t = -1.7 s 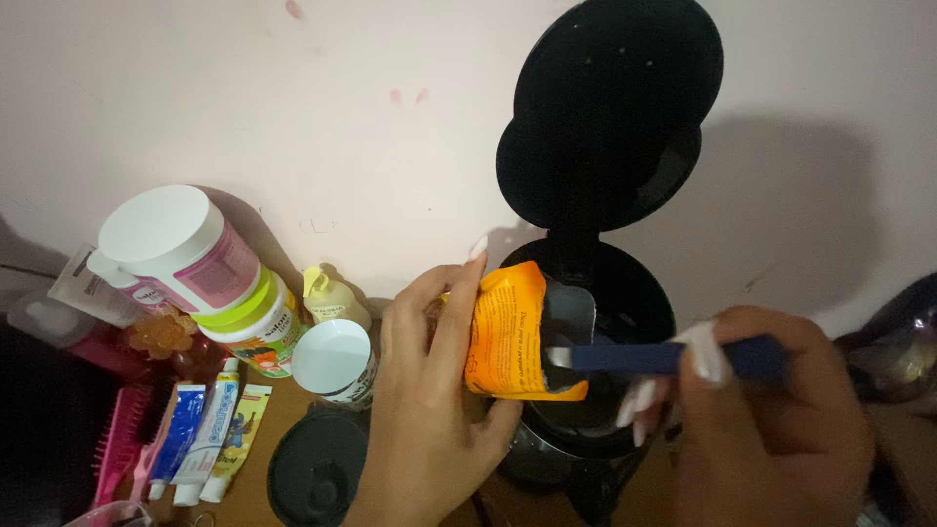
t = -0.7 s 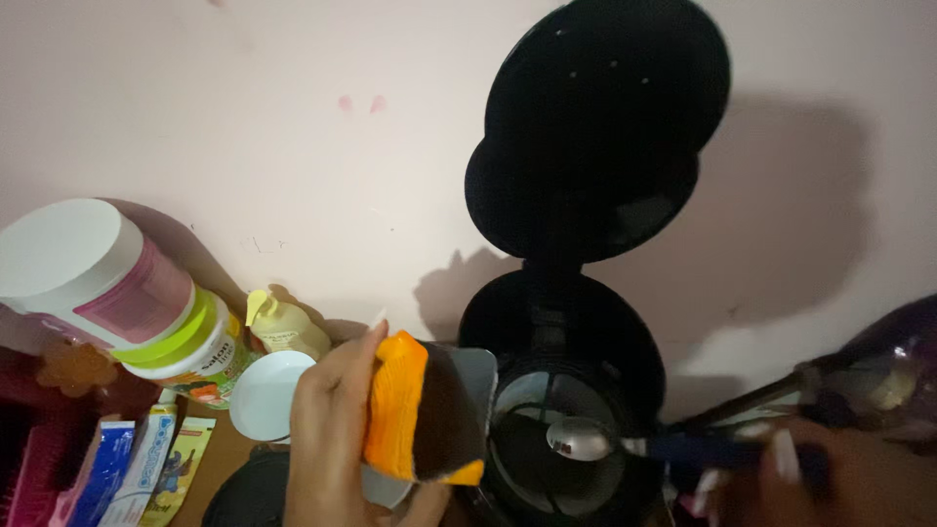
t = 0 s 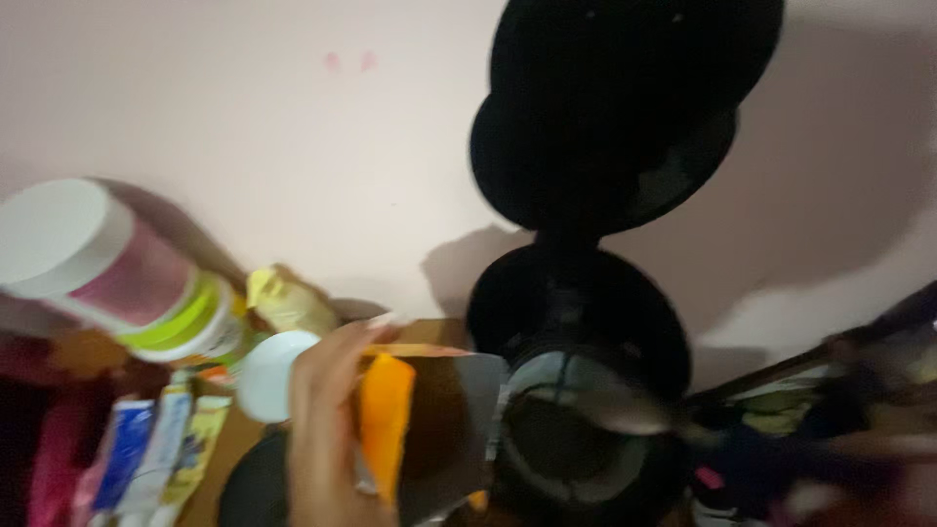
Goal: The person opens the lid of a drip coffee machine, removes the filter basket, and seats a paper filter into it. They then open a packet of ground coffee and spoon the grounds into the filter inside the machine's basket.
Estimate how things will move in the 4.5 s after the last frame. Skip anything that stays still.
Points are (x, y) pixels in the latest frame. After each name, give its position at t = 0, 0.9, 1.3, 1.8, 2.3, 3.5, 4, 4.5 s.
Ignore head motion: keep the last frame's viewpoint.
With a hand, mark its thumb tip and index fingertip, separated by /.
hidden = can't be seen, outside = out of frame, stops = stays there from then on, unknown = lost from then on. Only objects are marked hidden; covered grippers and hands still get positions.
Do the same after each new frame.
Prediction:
orange coffee packet: (427, 430) (457, 431) (450, 409) (427, 395) (424, 390) (448, 438) (453, 435) (443, 408)
blue-handled metal spoon: (732, 444) (536, 473) (596, 402) (713, 404) (695, 415) (562, 455) (553, 444) (652, 423)
left hand: (397, 422)/(370, 318) (489, 459)/(405, 338) (486, 450)/(399, 335) (460, 431)/(385, 325) (445, 436)/(384, 325) (482, 461)/(397, 340) (487, 460)/(408, 341) (464, 437)/(396, 332)
right hand: (788, 448)/(775, 430) (616, 498)/(624, 443) (713, 414)/(702, 397) (857, 394)/(821, 379) (796, 392)/(776, 376) (623, 500)/(613, 466) (632, 467)/(620, 449) (819, 420)/(785, 388)

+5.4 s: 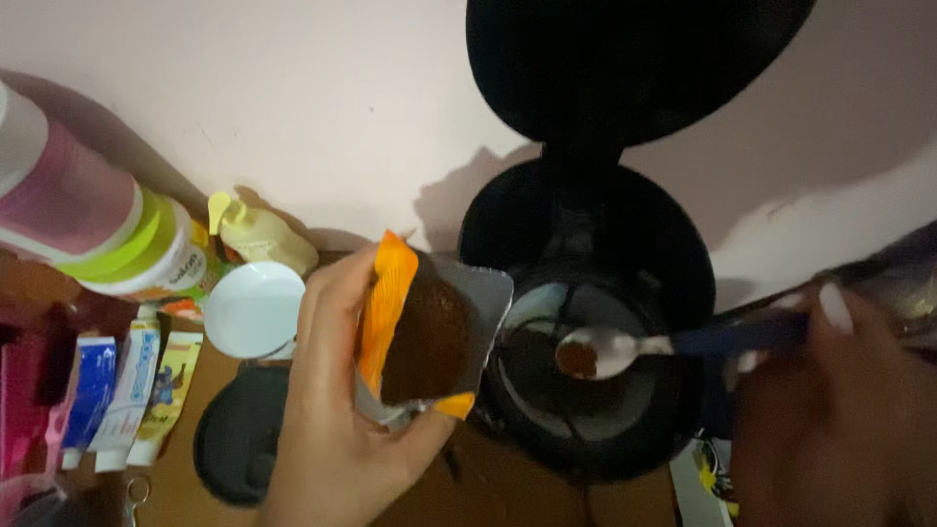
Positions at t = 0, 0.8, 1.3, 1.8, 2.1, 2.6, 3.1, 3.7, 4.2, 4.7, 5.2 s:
orange coffee packet: (425, 329) (409, 317) (415, 327) (436, 423) (449, 417) (441, 381) (414, 343) (420, 386) (433, 381) (439, 387) (419, 364)
blue-handled metal spoon: (695, 343) (663, 345) (807, 280) (568, 406) (529, 433) (597, 391) (702, 338) (671, 345) (582, 404) (536, 411) (604, 420)
left hand: (457, 385)/(387, 247) (443, 397)/(355, 244) (445, 407)/(346, 256) (476, 468)/(412, 298) (450, 456)/(421, 307) (458, 437)/(405, 280) (435, 410)/(364, 259) (449, 439)/(375, 297) (448, 429)/(390, 294) (451, 435)/(400, 291) (441, 427)/(375, 282)
right hand: (845, 309)/(806, 294) (801, 360)/(783, 325) outside/(916, 339) (663, 482)/(649, 416) (605, 491)/(620, 417) (739, 421)/(727, 399) (884, 347)/(843, 337) (760, 364)/(764, 335) (678, 475)/(655, 423) (586, 464)/(630, 419) (794, 488)/(763, 443)

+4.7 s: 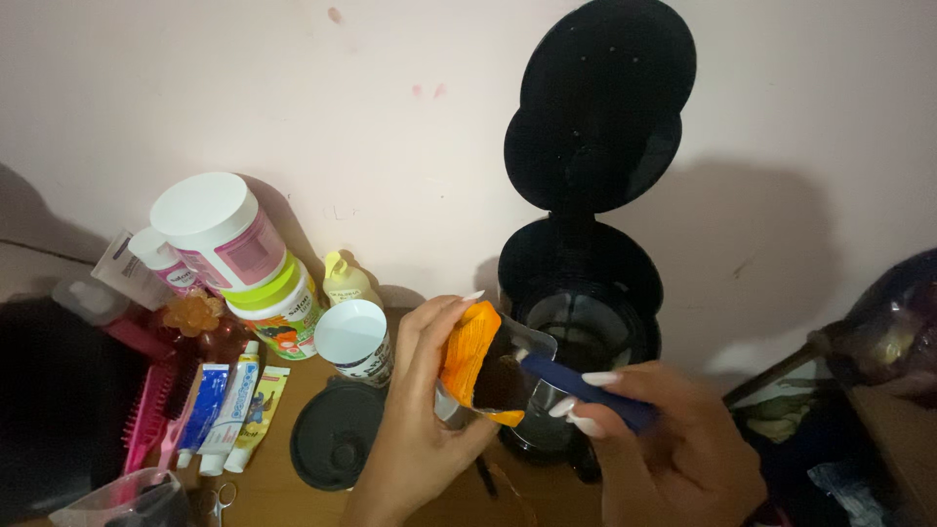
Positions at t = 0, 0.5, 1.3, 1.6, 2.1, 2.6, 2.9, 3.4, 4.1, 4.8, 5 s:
orange coffee packet: (492, 366) (477, 355) (475, 349) (479, 357) (489, 372) (489, 358) (480, 353) (476, 350) (489, 353) (484, 350) (480, 345)
blue-handled metal spoon: (556, 375) (599, 372) (659, 359) (690, 347) (550, 401) (576, 373) (627, 349) (653, 345) (585, 370) (522, 366) (579, 347)
left hand: (498, 409)/(470, 297) (490, 407)/(453, 295) (483, 401)/(449, 297) (496, 402)/(455, 300) (507, 412)/(463, 308) (512, 402)/(466, 298) (498, 402)/(455, 301) (491, 397)/(449, 300) (496, 399)/(462, 301) (490, 396)/(454, 295) (492, 398)/(449, 293)
right hand: (591, 406)/(618, 377) (708, 389)/(700, 383) (737, 369)/(717, 359) (807, 371)/(791, 356) (605, 442)/(611, 412) (652, 379)/(647, 373) (759, 360)/(714, 351) (731, 354)/(711, 343) (678, 366)/(666, 351) (569, 365)/(562, 345) (665, 349)/(656, 336)

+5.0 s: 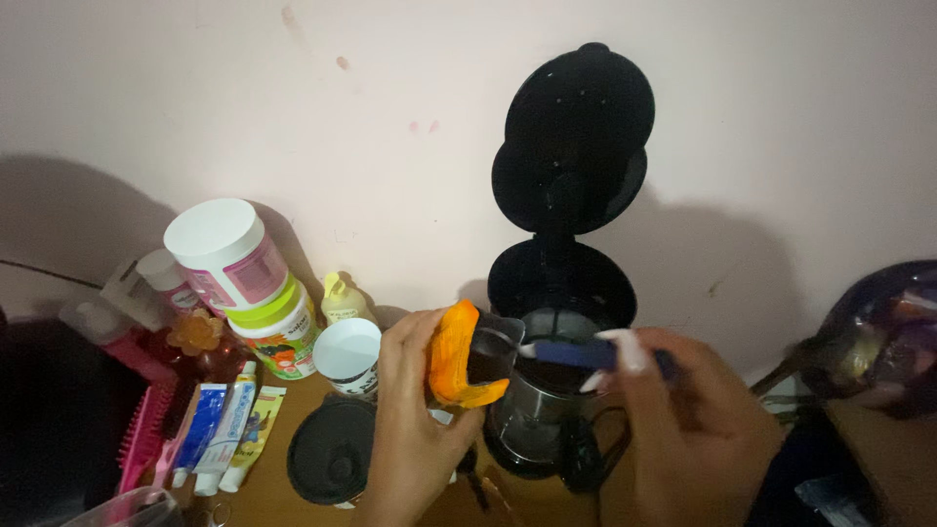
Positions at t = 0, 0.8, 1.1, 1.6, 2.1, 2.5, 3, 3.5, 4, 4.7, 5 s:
orange coffee packet: (470, 356) (475, 346) (473, 340) (490, 371) (493, 370) (486, 363) (476, 359) (470, 360) (463, 378) stops
blue-handled metal spoon: (559, 353) (613, 351) (633, 325) (564, 388) (551, 387) (599, 357) (656, 347) (657, 356) (645, 389) (603, 450) (611, 430)
left hand: (482, 406)/(442, 307) (488, 395)/(450, 305) (483, 388)/(445, 298) (501, 416)/(464, 314) (502, 418)/(468, 313) (494, 413)/(462, 308) (486, 407)/(449, 309) (486, 400)/(442, 308) (479, 389)/(432, 313) (439, 368)/(427, 325) (454, 371)/(427, 322)
right hand: (634, 351)/(627, 341) (671, 348)/(662, 338) (709, 329)/(696, 323) (623, 396)/(620, 382) (612, 386)/(606, 379) (720, 351)/(664, 353) (758, 342)/(719, 345) (757, 346)/(720, 348) (744, 370)/(717, 376) (660, 440)/(649, 430) (653, 439)/(638, 410)

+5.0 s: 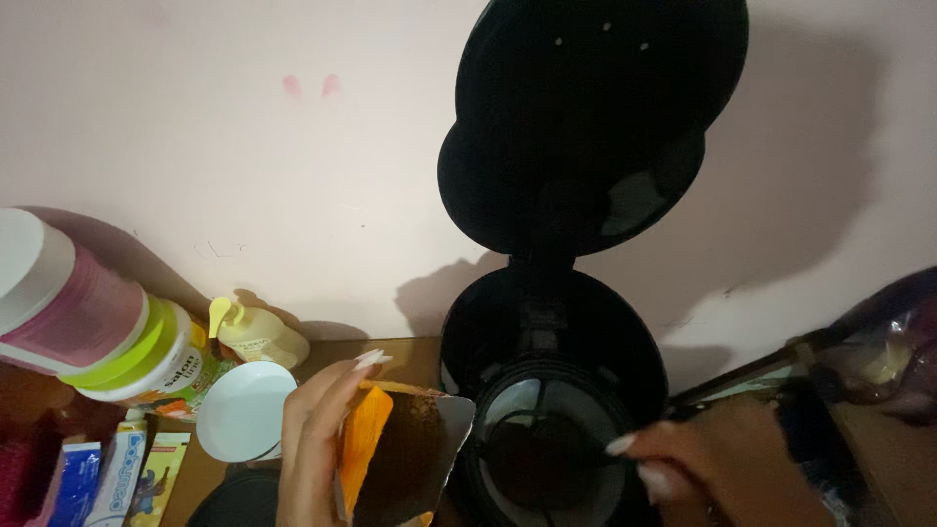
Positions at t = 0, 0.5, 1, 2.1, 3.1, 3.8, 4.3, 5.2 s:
orange coffee packet: (403, 454) (401, 454) (406, 454) (408, 461) (405, 458) (420, 473) outside (432, 470)
blue-handled metal spoon: (597, 454) (610, 455) (579, 467) (597, 477) (668, 407) (737, 525) outside (644, 452)
left hand: (392, 445)/(356, 362) (420, 472)/(356, 367) (421, 461)/(359, 363) (374, 440)/(364, 370) (425, 483)/(360, 363) outside/(380, 419) outside/(418, 448) (467, 514)/(388, 394)
right hand: (647, 469)/(629, 428) (661, 481)/(641, 451) (621, 491)/(599, 456) outside/(613, 501) (825, 407)/(799, 396) outside outside (863, 486)/(779, 457)

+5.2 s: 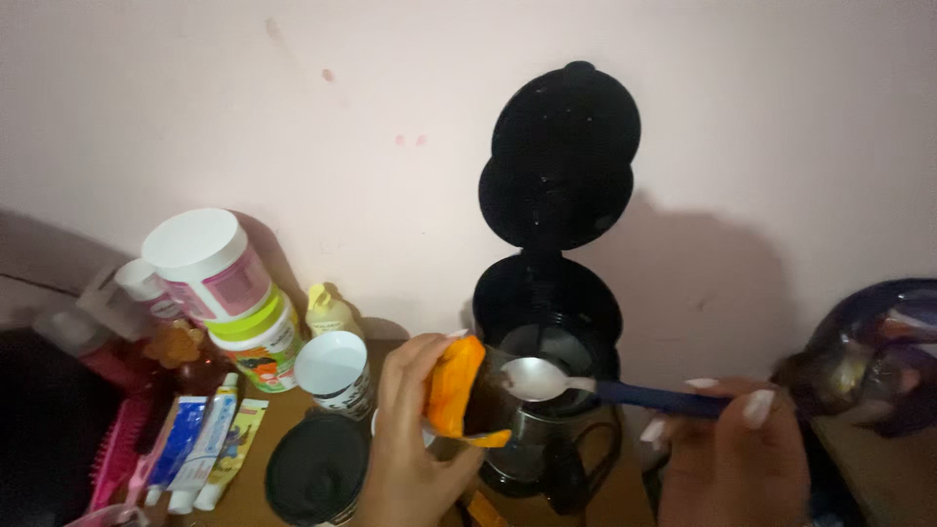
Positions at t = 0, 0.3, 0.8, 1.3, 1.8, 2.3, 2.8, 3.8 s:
blue-handled metal spoon: (622, 392) (649, 371) (630, 375) (653, 367) (566, 409) (546, 404) (611, 367) (565, 369)
left hand: (495, 430)/(446, 333) (472, 432)/(436, 334) (478, 431)/(444, 335) (481, 434)/(448, 335) (492, 442)/(463, 342) (480, 440)/(457, 337) (470, 428)/(440, 319) (463, 428)/(434, 322)
right hand: (763, 395)/(716, 390) (750, 368)/(714, 369) (715, 370)/(694, 366) (755, 366)/(721, 365) (634, 416)/(621, 403) (637, 382)/(604, 391) (730, 362)/(676, 362) (660, 360)/(624, 365)

